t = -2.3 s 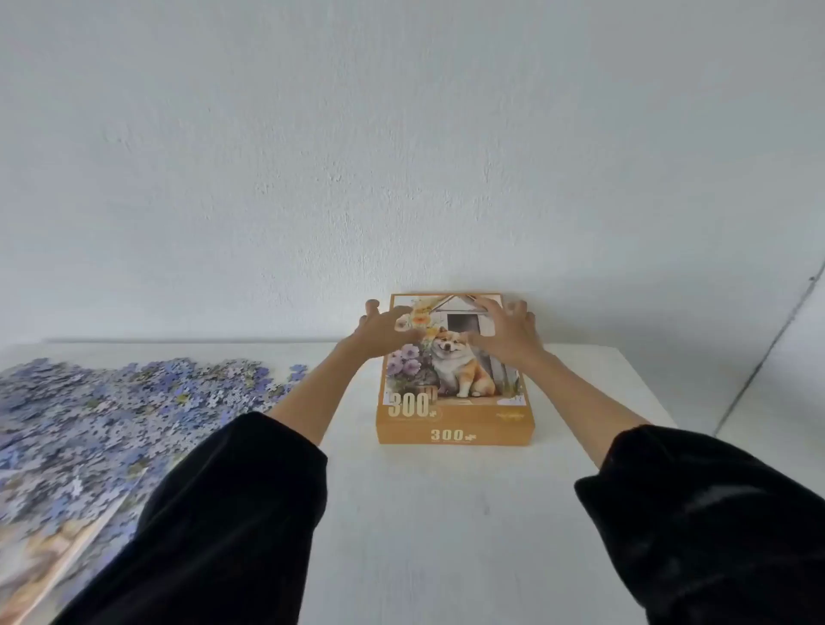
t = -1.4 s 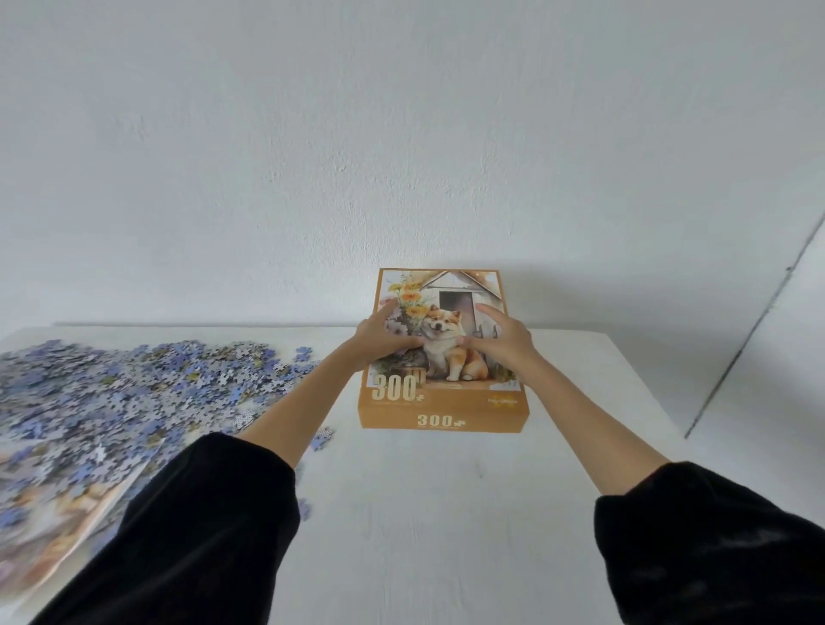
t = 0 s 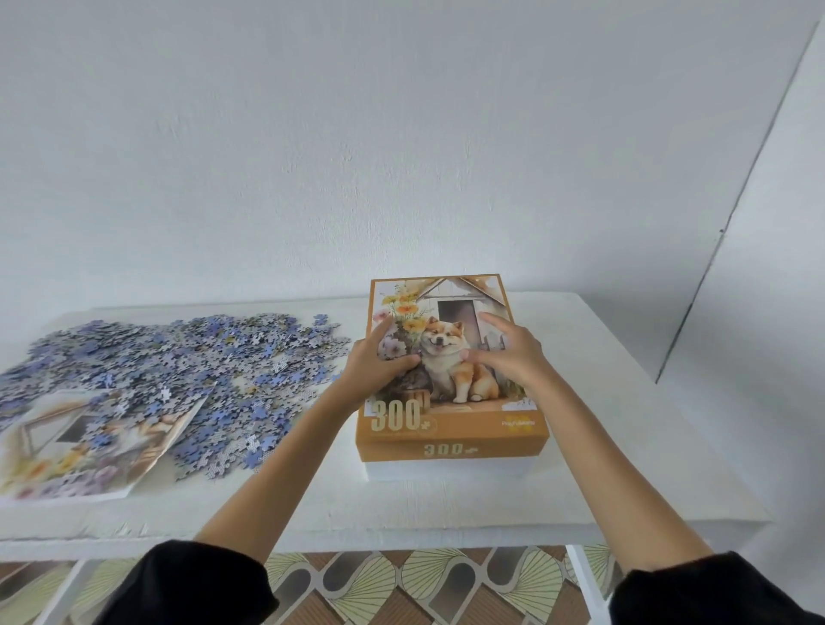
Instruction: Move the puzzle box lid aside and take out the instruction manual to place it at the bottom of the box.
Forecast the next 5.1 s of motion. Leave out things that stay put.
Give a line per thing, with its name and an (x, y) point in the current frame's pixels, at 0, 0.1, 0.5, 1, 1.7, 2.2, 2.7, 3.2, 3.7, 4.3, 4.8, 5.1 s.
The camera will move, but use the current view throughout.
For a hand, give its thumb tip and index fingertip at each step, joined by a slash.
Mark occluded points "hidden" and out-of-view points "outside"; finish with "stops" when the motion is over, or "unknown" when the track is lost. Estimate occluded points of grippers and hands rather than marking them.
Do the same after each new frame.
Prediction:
orange puzzle box lid with dog picture: (447, 361) (447, 356) (454, 333) (528, 306) (552, 306) (541, 307) stops
white puzzle box base: (449, 469) (435, 403) (435, 403) (435, 403) (435, 403) (435, 403) (435, 403) (435, 403) (444, 395) (427, 309) (427, 323) (427, 325)
left hand: (418, 356)/(393, 315) (417, 349)/(392, 310) (423, 317)/(400, 290) (499, 292)/(474, 268) (526, 296)/(506, 279) (515, 298)/(497, 283) (508, 279)/(501, 268) (415, 356)/(422, 338) (399, 384)/(403, 365) (399, 288)/(400, 279) (399, 303)/(401, 293) (398, 301)/(401, 291)
right hand: (460, 349)/(480, 308) (459, 342)/(479, 302) (466, 315)/(482, 289) (540, 288)/(550, 266) (562, 294)/(567, 280) (548, 298)/(553, 285) (537, 276)/(534, 263) (479, 349)/(476, 329) (480, 381)/(479, 360) (460, 291)/(459, 278) (438, 306)/(444, 292) (443, 305)/(447, 289)

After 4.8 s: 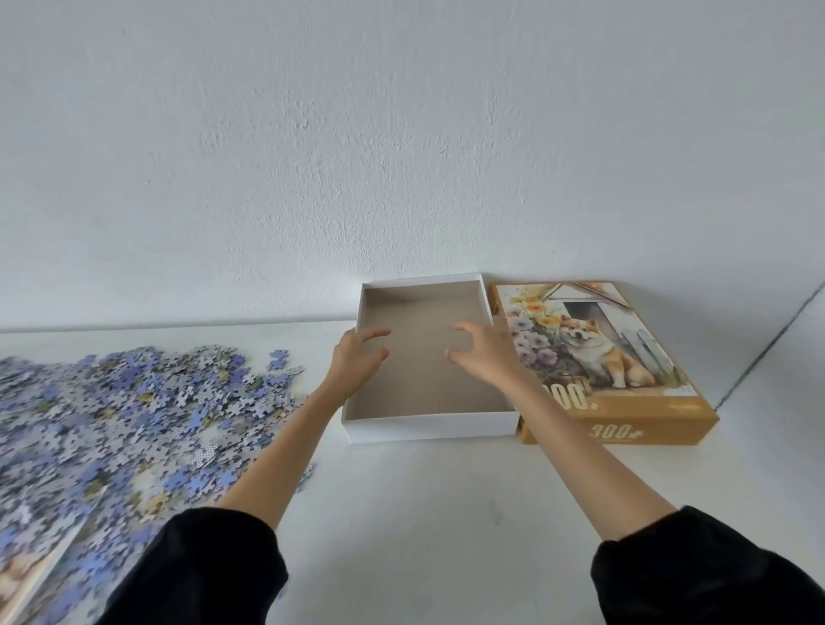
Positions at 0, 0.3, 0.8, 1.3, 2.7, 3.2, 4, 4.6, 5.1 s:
white puzzle box base: (427, 357) (427, 362) (431, 375) stops
puzzle reference sheet with dog picture: (26, 573) (26, 573) (26, 573) (26, 573) outside outside outside (112, 331) (345, 287)
left hand: (384, 345)/(388, 327) (383, 344)/(388, 326) (312, 339)/(316, 319) (83, 386)/(96, 365) outside outside outside (23, 371)/outside (295, 313)/(251, 233)
right hand: (441, 353)/(449, 325) (448, 352)/(455, 323) (373, 341)/(371, 312) (154, 392)/(162, 357) outside outside outside (126, 346)/(94, 290) (378, 300)/(365, 250)

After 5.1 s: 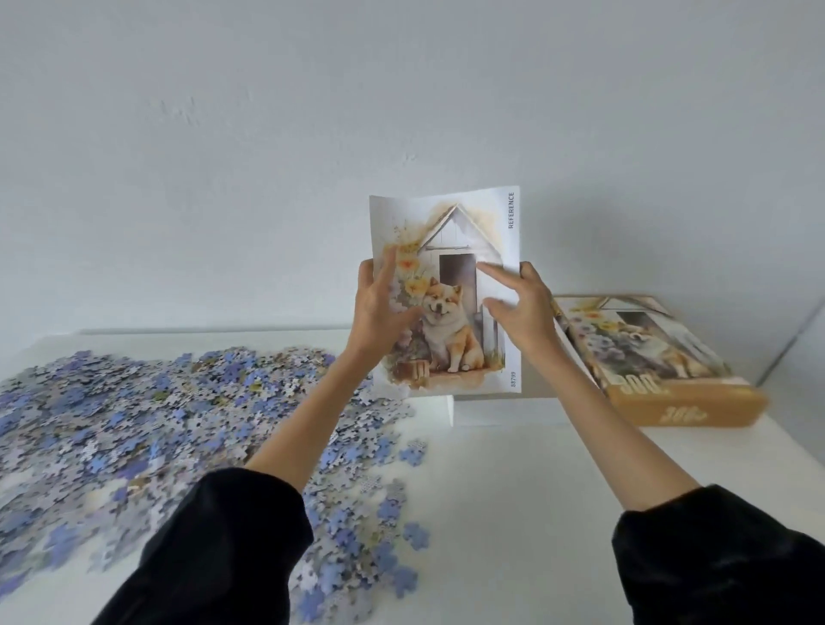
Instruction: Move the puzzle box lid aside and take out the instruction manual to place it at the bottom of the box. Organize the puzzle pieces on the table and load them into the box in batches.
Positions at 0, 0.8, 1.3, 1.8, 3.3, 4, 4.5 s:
puzzle reference sheet with dog picture: (446, 291) (504, 353) (503, 358) (500, 369) (500, 366) (514, 358) (514, 358)
left hand: (421, 309)/(391, 241) (490, 357)/(469, 340) (488, 338)/(475, 314) (485, 342)/(477, 325) (487, 352)/(478, 339) (399, 321)/(402, 313) (240, 385)/(248, 372)
right hand: (492, 298)/(484, 257) (532, 357)/(515, 335) (513, 333)/(505, 302) (511, 341)/(506, 324) (517, 354)/(510, 343) (454, 336)/(445, 320) (296, 384)/(294, 361)

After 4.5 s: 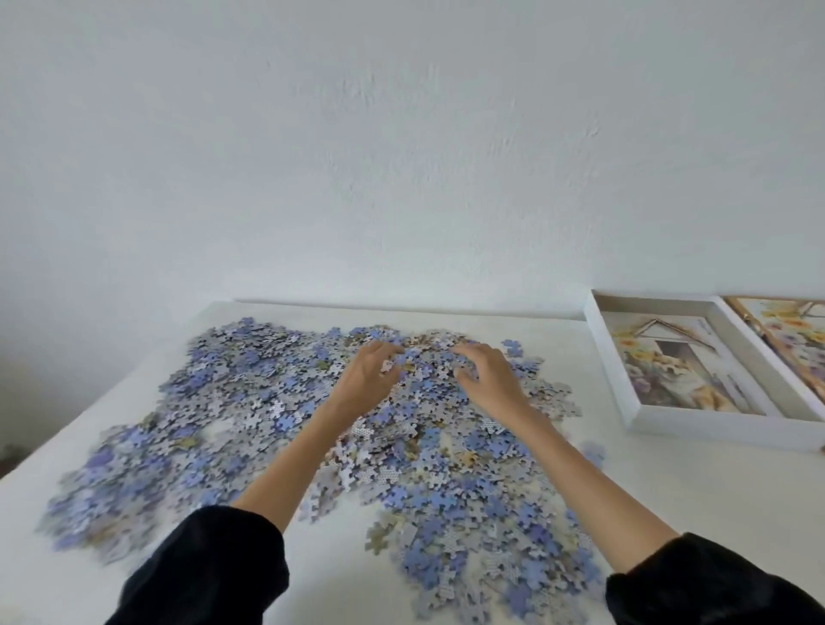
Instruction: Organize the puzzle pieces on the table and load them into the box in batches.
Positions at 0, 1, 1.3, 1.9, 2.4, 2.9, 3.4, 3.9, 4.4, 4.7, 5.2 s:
pile of blue and grey puzzle pieces: (348, 438) (348, 438) (352, 442) (356, 429) (352, 431) (350, 427) (336, 424) (319, 423) (323, 420) stops
right hand: (455, 368)/(450, 345) (523, 344)/(524, 337) (506, 342)/(505, 332) (534, 368)/(530, 359) (501, 395)/(520, 383) (559, 461)/(580, 455) (494, 475)/(545, 470) (415, 504)/(501, 478) (425, 457)/(490, 440) (546, 483)/(603, 480) (485, 441)/(531, 428)

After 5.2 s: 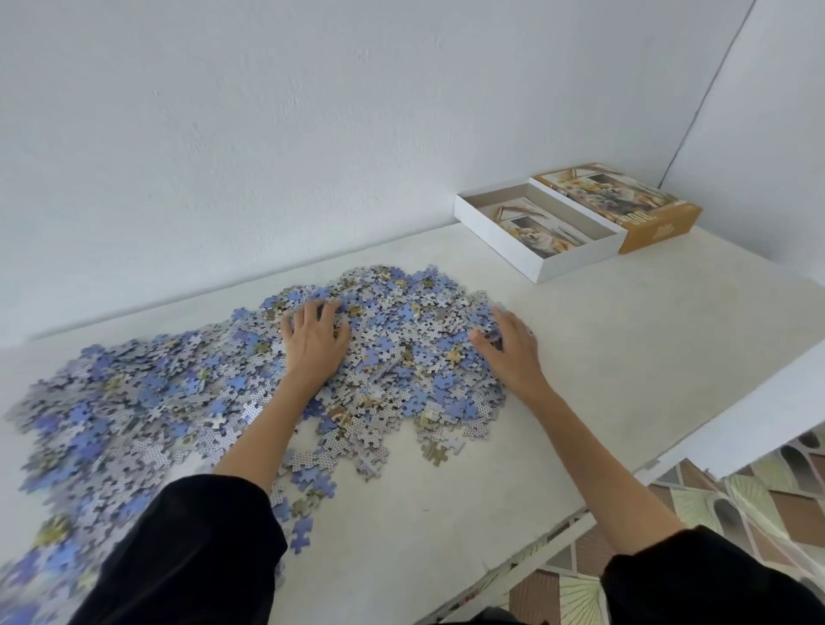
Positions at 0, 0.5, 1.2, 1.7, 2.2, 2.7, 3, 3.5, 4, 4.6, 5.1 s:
pile of blue and grey puzzle pieces: (297, 393) (310, 396) (311, 403) (309, 407) (315, 401) (319, 395) (317, 395) (327, 391) (321, 389) (332, 388) (332, 384)
left hand: (342, 319)/(338, 304) (254, 300)/(262, 289) (37, 367)/(38, 371) (8, 359)/(30, 354) (111, 334)/(126, 327) (86, 301)/(136, 306) (127, 311)/(172, 323) (196, 301)/(222, 313) (205, 276)/(235, 290) (244, 284)/(262, 289) (254, 291)/(266, 293)
right hand: (470, 329)/(490, 306) (331, 319)/(327, 301) (328, 329)/(321, 311) (326, 331)/(318, 311) (326, 329)/(319, 311) (326, 328)/(318, 310) (327, 328)/(319, 310) (331, 328)/(323, 313) (271, 290)/(260, 289) (314, 271)/(304, 269) (326, 278)/(316, 274)

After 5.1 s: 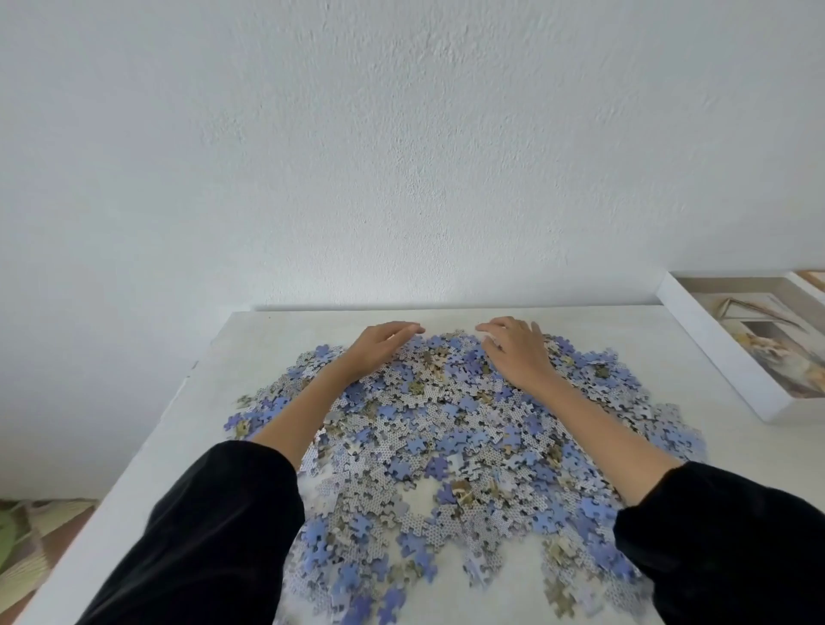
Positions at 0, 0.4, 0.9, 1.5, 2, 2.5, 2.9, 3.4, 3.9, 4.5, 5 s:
pile of blue and grey puzzle pieces: (458, 445) (435, 448) (434, 449) (441, 448) (454, 453) (475, 453) (475, 450) (455, 441) (451, 447) stops
left hand: (416, 330)/(425, 332) (310, 364)/(325, 353) (157, 510)/(157, 482) (185, 526)/(190, 499) (268, 532)/(229, 506) (385, 624)/(344, 495) (384, 555)/(364, 460) (406, 441)/(402, 405) (426, 430)/(426, 399) (391, 426)/(373, 388) (313, 394)/(302, 372)
right hand: (485, 334)/(477, 325) (396, 378)/(384, 362) (373, 406)/(363, 385) (374, 405)/(364, 388) (375, 401)/(364, 384) outside/(359, 498) (396, 559)/(367, 461) (530, 606)/(500, 479) (505, 560)/(501, 459) (588, 451)/(603, 399) (691, 433)/(660, 407)

